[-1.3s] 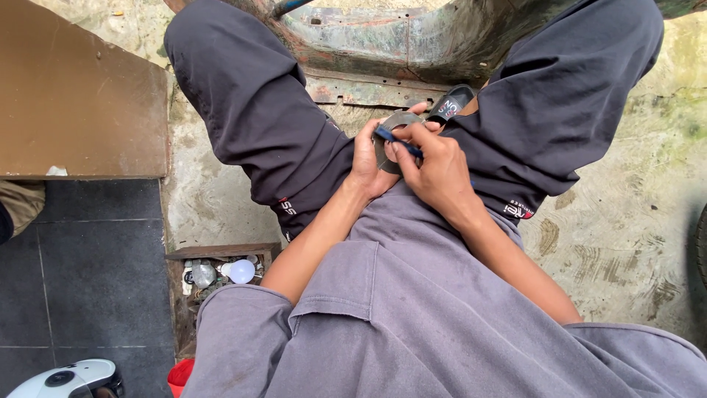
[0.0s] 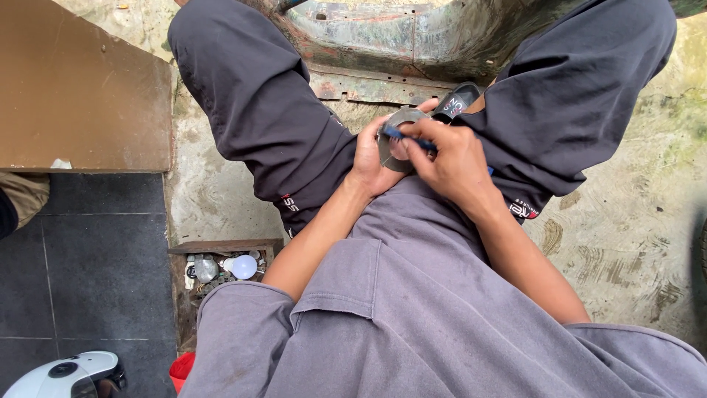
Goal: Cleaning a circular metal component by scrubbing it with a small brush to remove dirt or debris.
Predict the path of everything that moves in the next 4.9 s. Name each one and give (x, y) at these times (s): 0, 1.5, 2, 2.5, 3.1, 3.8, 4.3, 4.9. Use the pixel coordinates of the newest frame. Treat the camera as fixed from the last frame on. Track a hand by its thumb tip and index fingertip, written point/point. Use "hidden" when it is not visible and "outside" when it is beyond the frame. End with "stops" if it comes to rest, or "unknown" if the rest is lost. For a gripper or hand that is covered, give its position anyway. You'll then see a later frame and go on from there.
silver metal ring plate: (405, 140) (396, 137) (388, 132) stops
small blue-handled brush: (425, 145) (424, 171) (412, 171) (405, 165) (404, 159) (422, 165) (416, 163) (424, 165)
left hand: (391, 112)/(427, 99) (382, 106)/(425, 99) (371, 104)/(410, 94) (369, 105)/(408, 94) (359, 101)/(401, 94) stops
right hand: (406, 146)/(404, 136) (404, 167)/(407, 165) (397, 167)/(400, 164) (394, 163)/(395, 161) (387, 159)/(389, 155) (404, 163)/(402, 158) (399, 164)/(397, 159) (406, 165)/(405, 160)

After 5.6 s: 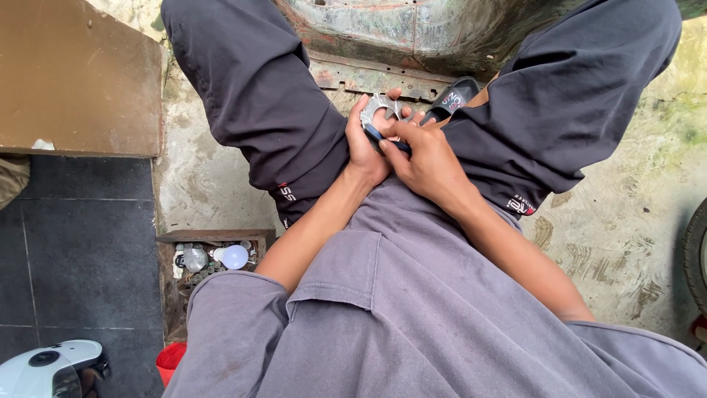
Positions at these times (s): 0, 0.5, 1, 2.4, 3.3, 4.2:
small blue-handled brush: (402, 147) (389, 138) (381, 144) (377, 141) (400, 129) (410, 116)
left hand: (364, 92)/(398, 87) (360, 102)/(388, 95) (361, 99)/(389, 93) (362, 103)/(390, 100) (370, 92)/(402, 86) (371, 92)/(400, 88)
right hand: (387, 145)/(383, 139) (380, 137)/(382, 131) (379, 142)/(384, 141) (391, 145)/(385, 137) (383, 123)/(391, 116) (399, 113)/(398, 105)

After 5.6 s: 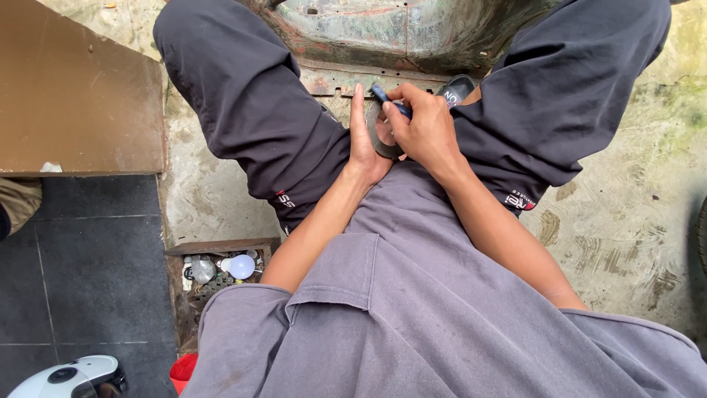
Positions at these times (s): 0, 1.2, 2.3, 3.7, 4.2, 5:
silver metal ring plate: (384, 128) (381, 127) (375, 126) (361, 120) stops
small blue-handled brush: (404, 111) (397, 123) (394, 129) (410, 144) stops
left hand: (357, 96)/(394, 97) (370, 104)/(397, 87) (357, 105)/(386, 92) (336, 103)/(363, 79) (336, 101)/(364, 76) (334, 104)/(356, 82)
right hand: (386, 110)/(383, 101) (379, 124)/(372, 115) (376, 139)/(374, 132) (397, 147)/(396, 138) (400, 147)/(401, 137) (398, 150)/(397, 142)

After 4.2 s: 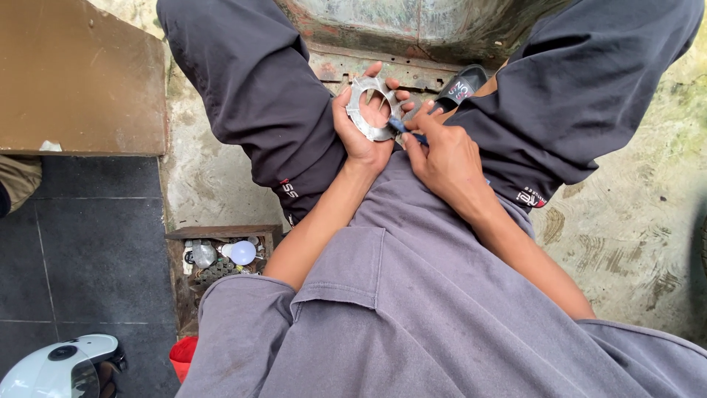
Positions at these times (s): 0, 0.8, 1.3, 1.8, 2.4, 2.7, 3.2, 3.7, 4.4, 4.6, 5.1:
small blue-handled brush: (422, 139) (423, 139) (419, 141) (417, 142) (415, 143) (413, 142) (418, 133) (430, 138) (428, 122) (433, 130) (427, 110)
left hand: (347, 89)/(378, 63) (345, 93)/(369, 69) (342, 88)/(364, 75) (341, 88)/(363, 74) (339, 88)/(361, 74) (340, 88)/(361, 74) (343, 90)/(365, 76) (343, 92)/(370, 72) (351, 90)/(386, 70) (354, 89)/(389, 70) (351, 89)/(383, 56)
right hand: (412, 139)/(414, 129) (411, 143)/(409, 135) (405, 143)/(401, 141) (403, 140)/(401, 139) (401, 142)/(398, 140) (398, 142)/(395, 140) (401, 136)/(399, 134) (417, 141)/(415, 131) (419, 127)/(420, 118) (422, 134)/(420, 123) (407, 114)/(410, 99)

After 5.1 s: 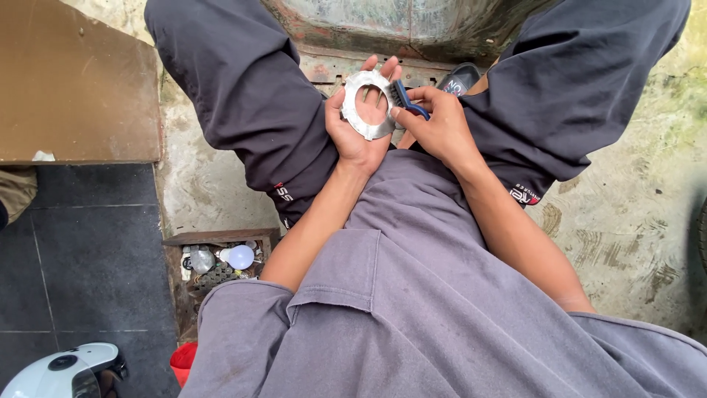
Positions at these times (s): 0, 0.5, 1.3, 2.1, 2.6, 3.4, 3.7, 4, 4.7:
silver metal ring plate: (370, 105) (385, 112) (395, 125) (391, 125) stops
small blue-handled brush: (419, 111) (426, 91) (422, 86) (404, 112) (405, 112) (409, 113) (409, 118) stops
left hand: (343, 91)/(373, 58) (344, 85)/(378, 74) (350, 82)/(406, 70) (349, 83)/(403, 69) stops
right hand: (399, 114)/(402, 100) (404, 106)/(409, 79) (401, 109)/(407, 75) (397, 116)/(399, 100) (395, 116)/(391, 104) (397, 116)/(394, 106) (400, 121)/(396, 107) (402, 120)/(399, 110) (404, 124)/(400, 113)

